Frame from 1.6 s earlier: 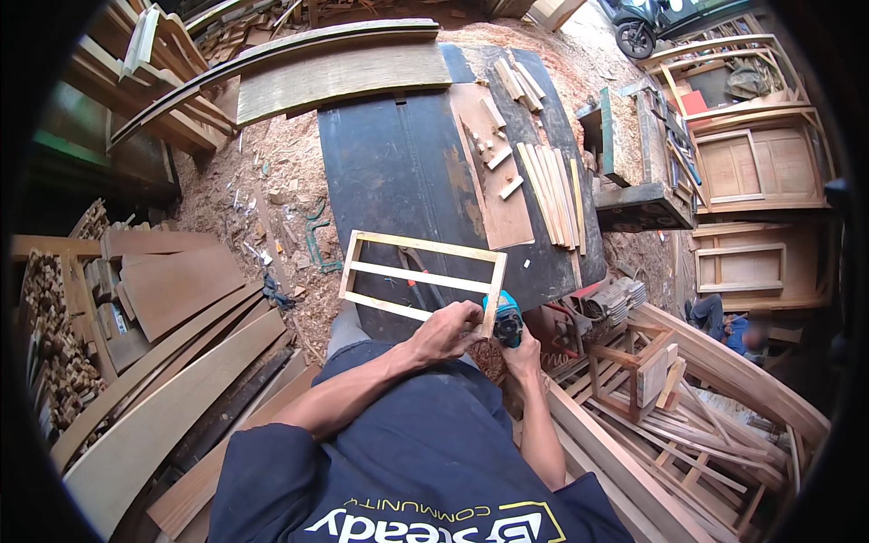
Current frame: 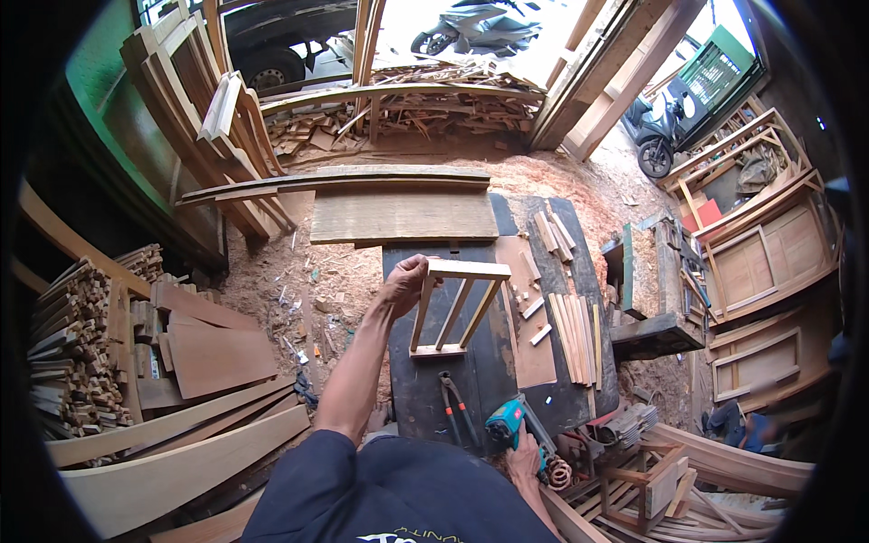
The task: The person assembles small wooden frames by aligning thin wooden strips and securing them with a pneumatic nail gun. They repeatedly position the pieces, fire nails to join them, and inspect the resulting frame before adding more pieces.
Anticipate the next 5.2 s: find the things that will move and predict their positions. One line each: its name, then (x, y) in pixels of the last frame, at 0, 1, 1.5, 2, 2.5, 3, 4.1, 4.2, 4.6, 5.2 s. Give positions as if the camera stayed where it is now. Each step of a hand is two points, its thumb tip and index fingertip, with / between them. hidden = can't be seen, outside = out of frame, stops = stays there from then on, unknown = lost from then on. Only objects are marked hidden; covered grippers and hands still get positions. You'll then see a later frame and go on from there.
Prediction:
small wooden frame: (455, 310) (476, 349) (481, 375) (484, 373) (492, 322) (477, 332) (478, 334) (479, 331) (485, 326) (481, 324)
teal pneumatic nail gun: (513, 425) (511, 411) (511, 411) (511, 411) (511, 411) (511, 411) (511, 411) (511, 411) (511, 411) (523, 404)
left hand: (423, 258)/(433, 262) (436, 258)/(448, 269) (457, 283)/(471, 281) (457, 280)/(470, 280) (459, 273)/(467, 268) (452, 313)/(450, 301) (446, 335)/(449, 334) (446, 334)/(449, 333) (451, 335)/(438, 329) (454, 342)/(431, 338)
right hand: (509, 449)/(524, 421) (532, 283)/(523, 256) (523, 296)/(515, 306) (525, 298)/(516, 306) (526, 296)/(517, 286) (498, 332)/(497, 318) (491, 355)/(497, 333) (490, 355)/(497, 333) (537, 359)/(563, 322) (513, 430)/(527, 407)

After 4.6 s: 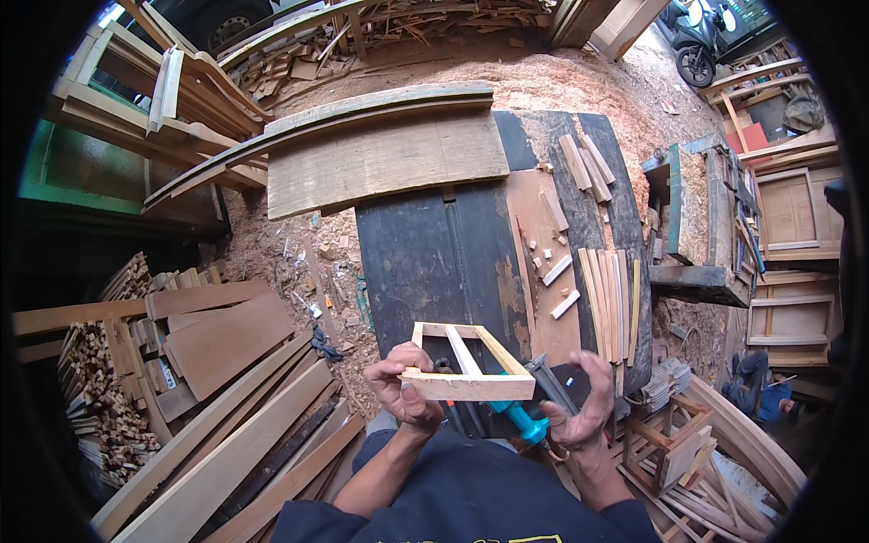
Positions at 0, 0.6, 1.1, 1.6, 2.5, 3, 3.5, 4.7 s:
small wooden frame: (466, 362) (459, 360) (443, 369) (411, 361) (410, 360) (410, 360) (430, 371) (452, 376)
teal pneumatic nail gun: (523, 411) (538, 390) (652, 450) (549, 423) (582, 414) (565, 417) (626, 406) (611, 425)
left hand: (411, 388)/(401, 365) (412, 401)/(393, 375) (423, 398)/(409, 373) (441, 391)/(421, 369) (448, 391)/(422, 368) (446, 395)/(423, 369) (434, 391)/(423, 354) (427, 391)/(439, 358)
right hand: (537, 406)/(582, 353) (524, 418)/(543, 391) (599, 491)/(615, 453) (560, 504)/(577, 430) (594, 500)/(602, 447) (572, 495)/(585, 436) (616, 477)/(612, 441) (601, 473)/(610, 425)

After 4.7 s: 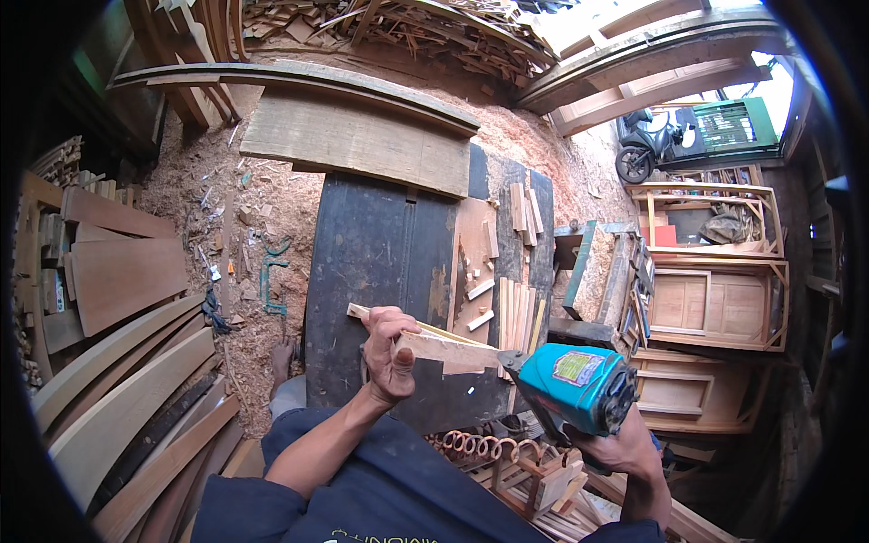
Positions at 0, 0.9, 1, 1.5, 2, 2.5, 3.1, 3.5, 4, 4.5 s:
small wooden frame: (432, 342) (389, 339) (396, 344) (375, 437) (395, 426) (293, 367) (313, 370) (324, 372) (324, 369) (333, 393)
teal pneumatic nail gun: (570, 387) (445, 390) (446, 393) (446, 403) stops
pincers with orange and black handles: (372, 378) (372, 378) (372, 378) (372, 378) (372, 378) (370, 377) (377, 404) (377, 395) (372, 391) (389, 396)
left hand: (412, 351)/(414, 326) (359, 194)/(366, 227) (364, 200)/(372, 233) (427, 318)/(465, 336) (349, 373)/(395, 348) (278, 387)/(277, 365) (299, 392)/(307, 368) (310, 402)/(318, 375) (309, 401)/(315, 376) (327, 392)/(330, 379)
right hand: (564, 427)/(566, 391) (429, 408)/(452, 392) (432, 401)/(449, 390) (365, 390)/(462, 326) (407, 379)/(519, 364) (358, 390)/(389, 373) (366, 427)/(374, 402) (368, 414)/(385, 393) (359, 407)/(377, 389) (376, 410)/(377, 402)

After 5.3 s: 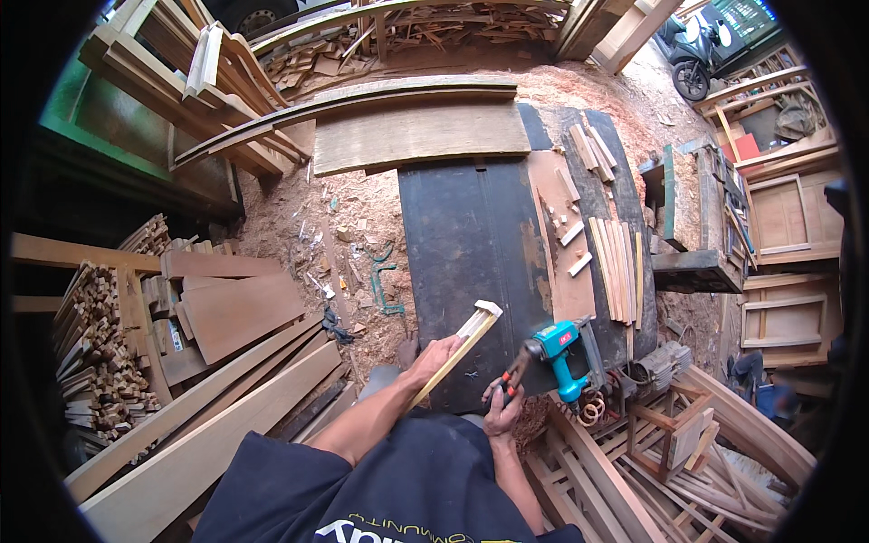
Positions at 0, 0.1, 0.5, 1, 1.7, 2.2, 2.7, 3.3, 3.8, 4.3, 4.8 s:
small wooden frame: (455, 353) (457, 351) (464, 354) (466, 354) (464, 353) (463, 351) (439, 342) (468, 326) (458, 316) (437, 326) (449, 342)
pincers with orange and black handles: (511, 379) (510, 382) (494, 369) (510, 380) (491, 376) (495, 374) (500, 339) (507, 370) stops
left hand: (464, 337)/(459, 351) (464, 337)/(460, 350) (468, 339)/(464, 354) (469, 341)/(464, 354) (467, 342)/(462, 354) (463, 338)/(458, 348) (452, 327)/(450, 335) (491, 324)/(480, 308) (481, 313)/(476, 300) (458, 313)/(451, 300) (476, 327)/(464, 315)
right hand: (497, 388)/(501, 378) (492, 386)/(500, 373) (489, 381)/(495, 371) (485, 387)/(494, 374) (480, 387)/(488, 377) (485, 380)/(493, 371) (490, 362)/(515, 344) (533, 312)/(526, 292) (520, 312)/(515, 308) (533, 280)/(546, 248) (520, 265)/(511, 263)

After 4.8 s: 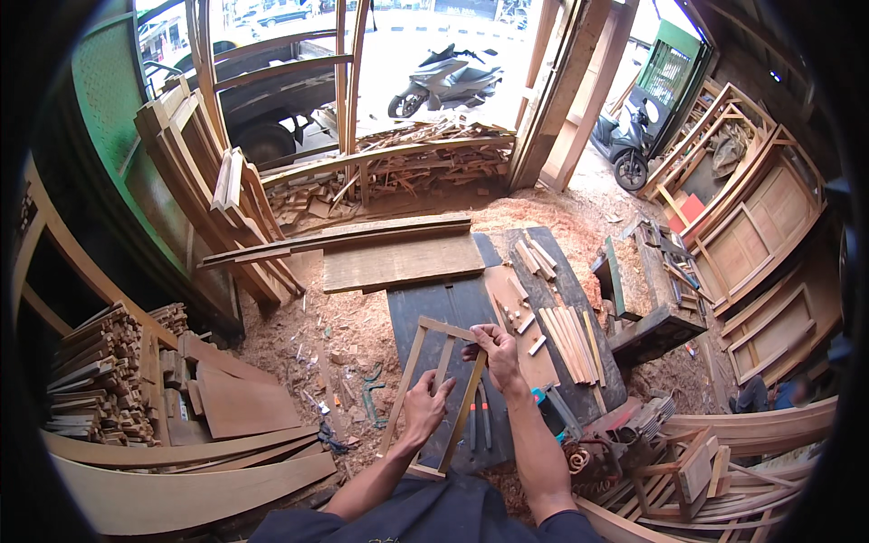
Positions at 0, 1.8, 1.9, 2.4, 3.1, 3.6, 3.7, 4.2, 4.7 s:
small wooden frame: (434, 394) (454, 412) (454, 413) (445, 390) (348, 418) (415, 412) (416, 411) (431, 397) (431, 392)
pincers with orange and black handles: (478, 409) (478, 409) (478, 409) (484, 411) (488, 412) (518, 389) (538, 411) (536, 396) (469, 394)
left hand: (454, 380)/(444, 377) (471, 380)/(471, 347) (467, 381)/(467, 347) (433, 375)/(448, 339) (313, 365)/(352, 301) (387, 322)/(432, 284) (400, 314)/(435, 284) (456, 359)/(468, 290) (457, 345)/(471, 292)
right hand: (477, 329)/(471, 330) (489, 349)/(473, 347) (495, 346)/(475, 346) (480, 396)/(490, 384) (496, 424)/(478, 417) (491, 450)/(490, 414) (507, 447)/(508, 428) (529, 467)/(517, 411) (496, 470)/(458, 421)

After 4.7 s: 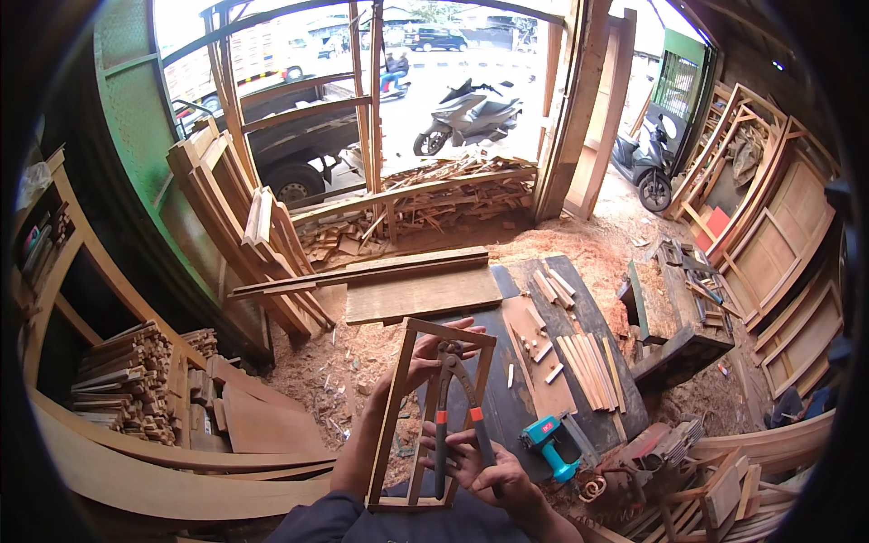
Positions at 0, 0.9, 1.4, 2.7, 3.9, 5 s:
small wooden frame: (428, 411) (433, 407) (430, 400) (412, 406) (434, 399) (426, 390)
pincers with orange and black handles: (458, 411) (446, 403) (446, 396) (437, 398) (466, 378) (461, 369)
left hand: (451, 367)/(470, 318) (449, 363)/(470, 315) (443, 354)/(465, 315) (407, 279)/(425, 311) (418, 270)/(421, 305) (412, 239)/(414, 280)
right hand: (483, 487)/(448, 437) (453, 478)/(444, 444) (454, 455)/(447, 432) (444, 456)/(420, 414) (490, 435)/(453, 390) (465, 426)/(458, 367)

